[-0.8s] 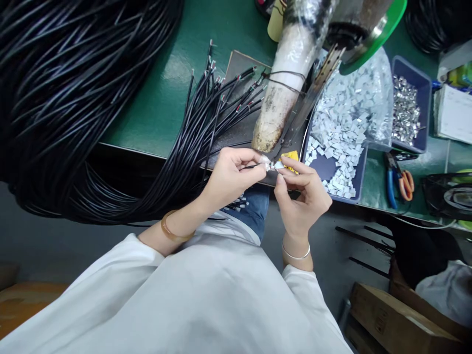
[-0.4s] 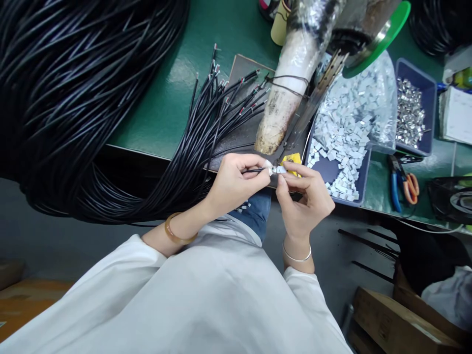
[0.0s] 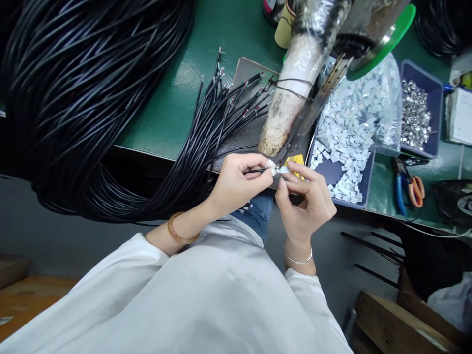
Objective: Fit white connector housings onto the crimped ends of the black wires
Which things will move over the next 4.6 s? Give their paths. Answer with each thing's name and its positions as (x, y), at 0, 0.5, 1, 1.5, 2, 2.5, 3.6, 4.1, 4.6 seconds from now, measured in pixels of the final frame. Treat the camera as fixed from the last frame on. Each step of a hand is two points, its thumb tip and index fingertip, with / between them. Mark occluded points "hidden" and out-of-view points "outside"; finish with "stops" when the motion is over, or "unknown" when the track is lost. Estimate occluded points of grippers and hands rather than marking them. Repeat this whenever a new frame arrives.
black wire with crimped end: (257, 170) (258, 169) (259, 212) hidden hidden hidden hidden hidden hidden
white connector housing: (284, 170) (284, 169) (276, 218) hidden hidden hidden hidden hidden hidden
black wire with crimped end: hidden hidden hidden (224, 133) (223, 160) (257, 178) (258, 176) (257, 172) (259, 166)
white connector housing: hidden hidden hidden hidden hidden (292, 177) (284, 184) (281, 174) (288, 165)
left hand: (274, 173)/(276, 177) (273, 172)/(276, 175) (264, 215)/(263, 224) (238, 136)/(234, 130) (232, 155)/(238, 145) (276, 185)/(271, 184) (277, 184)/(274, 185) (277, 177)/(275, 180) (277, 168)/(277, 171)

